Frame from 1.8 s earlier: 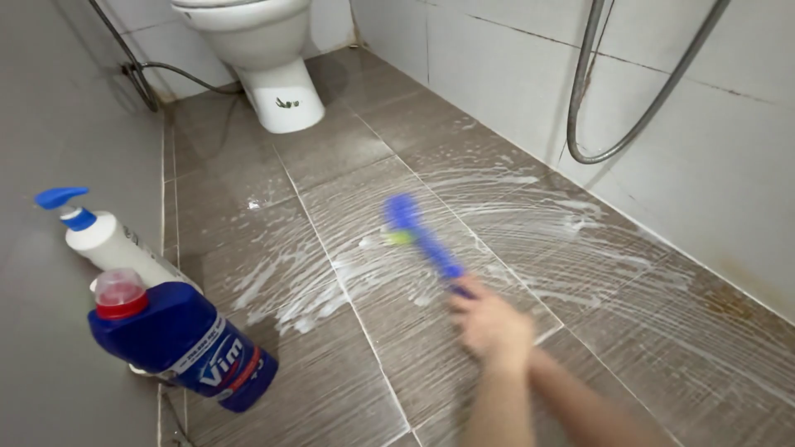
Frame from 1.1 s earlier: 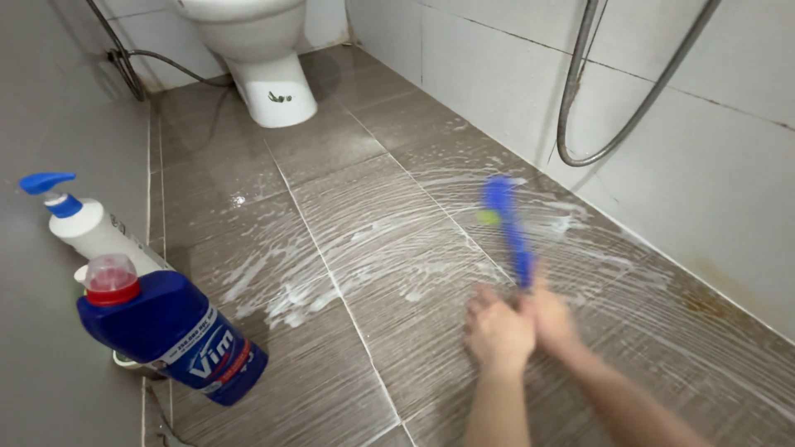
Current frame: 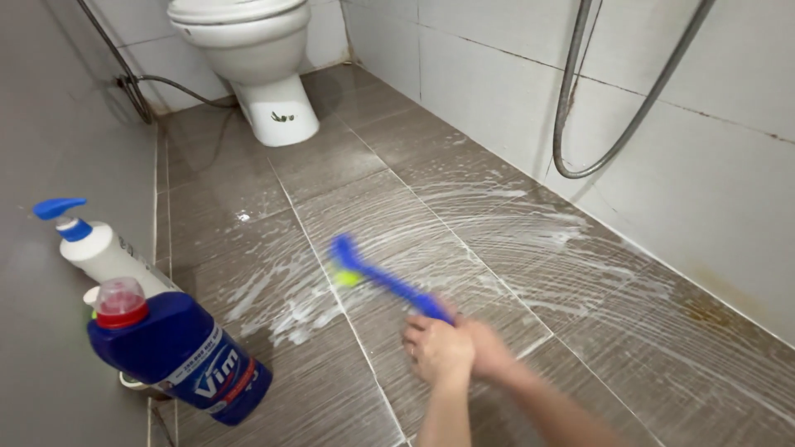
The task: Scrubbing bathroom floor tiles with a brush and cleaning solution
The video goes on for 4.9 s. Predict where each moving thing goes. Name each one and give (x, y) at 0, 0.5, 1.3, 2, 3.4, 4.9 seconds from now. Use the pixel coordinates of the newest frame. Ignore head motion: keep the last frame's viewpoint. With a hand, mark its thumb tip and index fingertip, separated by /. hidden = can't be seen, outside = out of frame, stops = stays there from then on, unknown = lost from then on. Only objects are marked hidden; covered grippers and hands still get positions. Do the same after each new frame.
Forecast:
blue scrub brush with green bristles: (385, 281) (411, 270) (397, 274) (439, 248) (435, 253) (394, 287)
left hand: (453, 314)/(396, 321) (463, 313)/(414, 325) (469, 315)/(425, 329) (461, 313)/(427, 312) unknown
right hand: (461, 320)/(460, 297) (469, 337)/(474, 345) (463, 340)/(478, 299) (467, 320)/(475, 302) (506, 315)/(515, 309) (498, 339)/(509, 299)

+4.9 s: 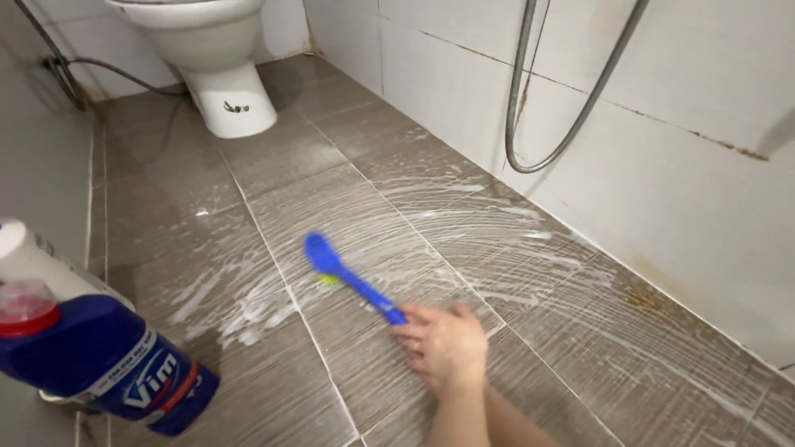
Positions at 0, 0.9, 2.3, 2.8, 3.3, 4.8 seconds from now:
blue scrub brush with green bristles: (354, 281) (489, 247) (558, 247) (448, 249) (306, 313) (426, 244)
left hand: (457, 299)/(402, 300) (430, 308)/(383, 311) (432, 324)/(396, 332) (421, 322)/(385, 333) (405, 329)/(362, 350) (427, 329)/(382, 330)
right hand: (456, 330)/(467, 291) (495, 308)/(505, 293) (531, 305)/(558, 279) (475, 324)/(485, 312) (385, 358)/(381, 332) (456, 310)/(467, 287)

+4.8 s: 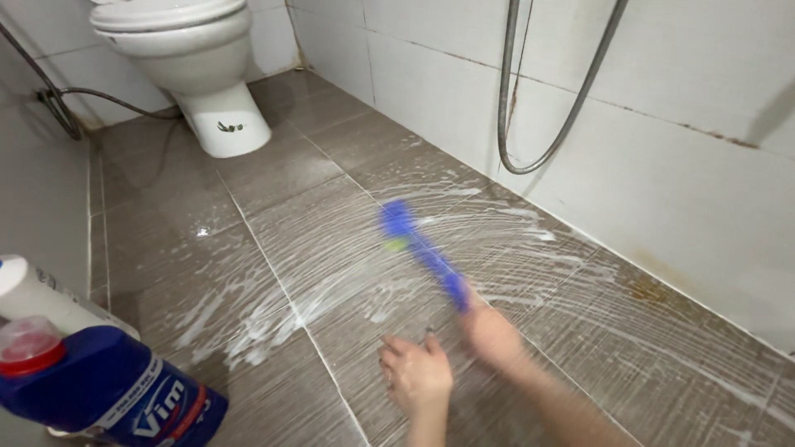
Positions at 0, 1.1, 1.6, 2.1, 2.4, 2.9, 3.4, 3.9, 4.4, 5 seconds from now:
blue scrub brush with green bristles: (425, 252) (316, 309) (486, 242) (402, 225) (269, 266) (263, 292) (274, 268) (408, 221) (492, 216) (505, 216)
dark blue Vim cleaner bottle with red cap: (114, 387) (114, 387) (114, 387) (114, 387) (114, 387) (114, 387) (97, 428) (259, 330) (322, 283) (349, 276)
left hand: (432, 338)/(386, 342) (413, 333)/(382, 335) (438, 322)/(414, 303) (329, 329)/(294, 293) (279, 335)/(252, 292) (151, 319)/(148, 296) (143, 327)/(81, 320) (295, 253)/(268, 243) (341, 235)/(321, 225) (367, 228)/(346, 220)
right hand: (460, 317)/(469, 293) (410, 343)/(416, 329) (483, 302)/(505, 269) (399, 286)/(415, 248) (315, 300)/(319, 268) (279, 313)/(294, 295) (303, 294)/(315, 265) (411, 268)/(426, 240) (479, 268)/(499, 239) (492, 262)/(510, 242)

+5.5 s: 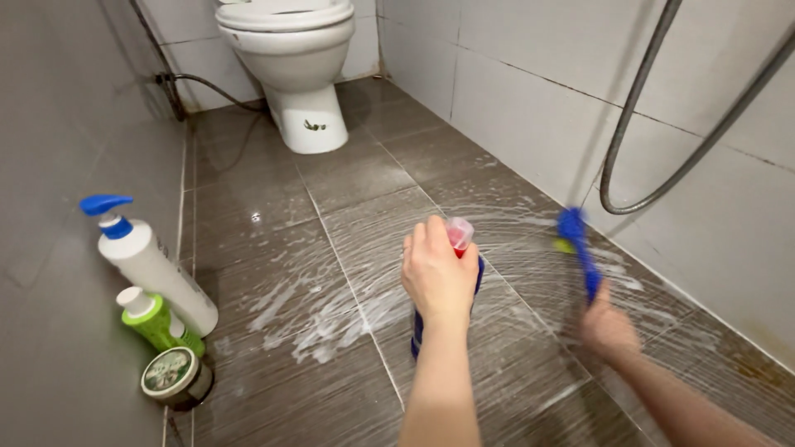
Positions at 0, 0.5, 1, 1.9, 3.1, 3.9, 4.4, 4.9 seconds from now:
blue scrub brush with green bristles: (583, 253) (546, 251) (483, 284) (497, 264) (477, 307) (596, 260) (596, 260) (565, 259)
dark blue Vim cleaner bottle with red cap: (445, 292) (451, 289) (458, 290) (461, 294) (452, 301) (469, 306) (465, 297) (461, 295)
left hand: (463, 249)/(446, 237) (463, 250)/(442, 235) (465, 249)/(444, 240) (463, 252)/(445, 239) (466, 256)/(445, 242) (478, 270)/(456, 259) (466, 256)/(449, 252) (462, 252)/(444, 248)
right hand: (573, 312)/(591, 285) (569, 325)/(569, 298) (521, 332)/(514, 287) (529, 324)/(540, 288) (519, 343)/(531, 322) (574, 310)/(601, 309) (579, 311)/(600, 313) (561, 314)/(583, 308)

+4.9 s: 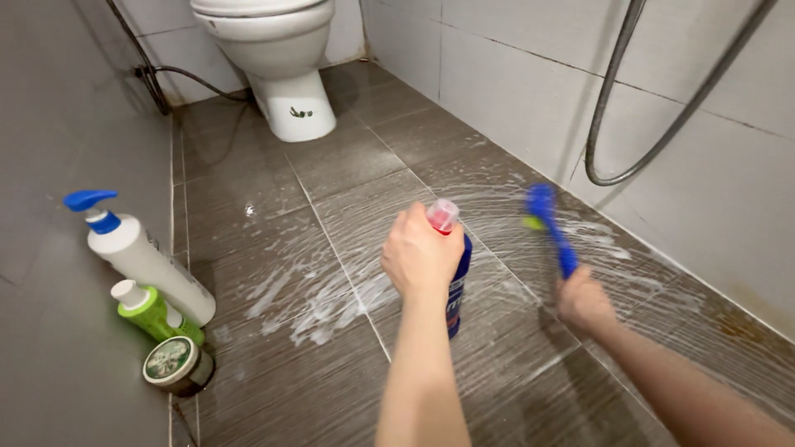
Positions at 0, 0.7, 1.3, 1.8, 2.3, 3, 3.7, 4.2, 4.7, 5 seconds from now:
blue scrub brush with green bristles: (553, 231) (497, 232) (482, 267) (484, 255) (510, 224) (481, 278) (569, 229) (524, 232) (513, 232) (483, 273)
right hand: (550, 285)/(571, 278) (521, 293)/(539, 275) (511, 301)/(528, 291) (504, 290)/(518, 277) (541, 272)/(553, 252) (507, 295)/(520, 287) (564, 275)/(585, 282) (541, 291)/(560, 282) (529, 284)/(546, 278) (511, 304)/(530, 297)

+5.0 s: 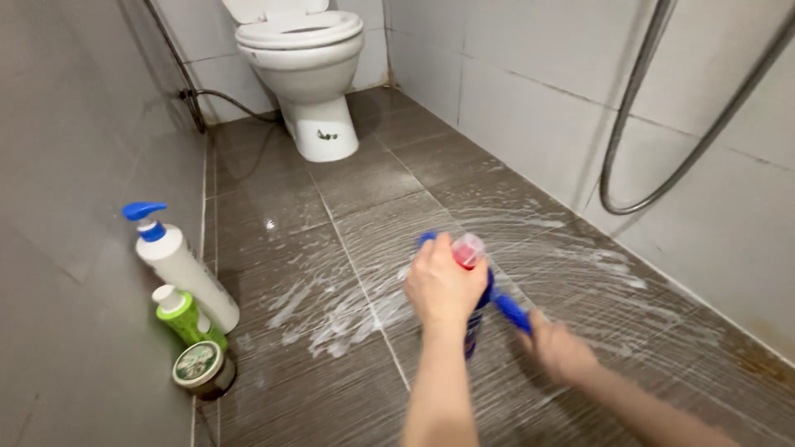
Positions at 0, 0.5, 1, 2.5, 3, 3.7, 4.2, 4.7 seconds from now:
blue scrub brush with green bristles: (499, 298) (499, 289) (497, 291) (506, 255) (536, 258) (486, 285) (478, 308) (478, 306)
left hand: (475, 258)/(454, 260) (474, 257)/(453, 259) (473, 265)/(454, 260) (468, 257)/(449, 252) (465, 257)/(446, 256) (461, 259)/(441, 255) stops
right hand: (527, 331)/(546, 324) (539, 338)/(554, 332) (533, 328)/(545, 314) (543, 297)/(551, 282) (552, 320)/(571, 307) (531, 330)/(546, 314) (508, 334)/(518, 317) (508, 333)/(520, 322)

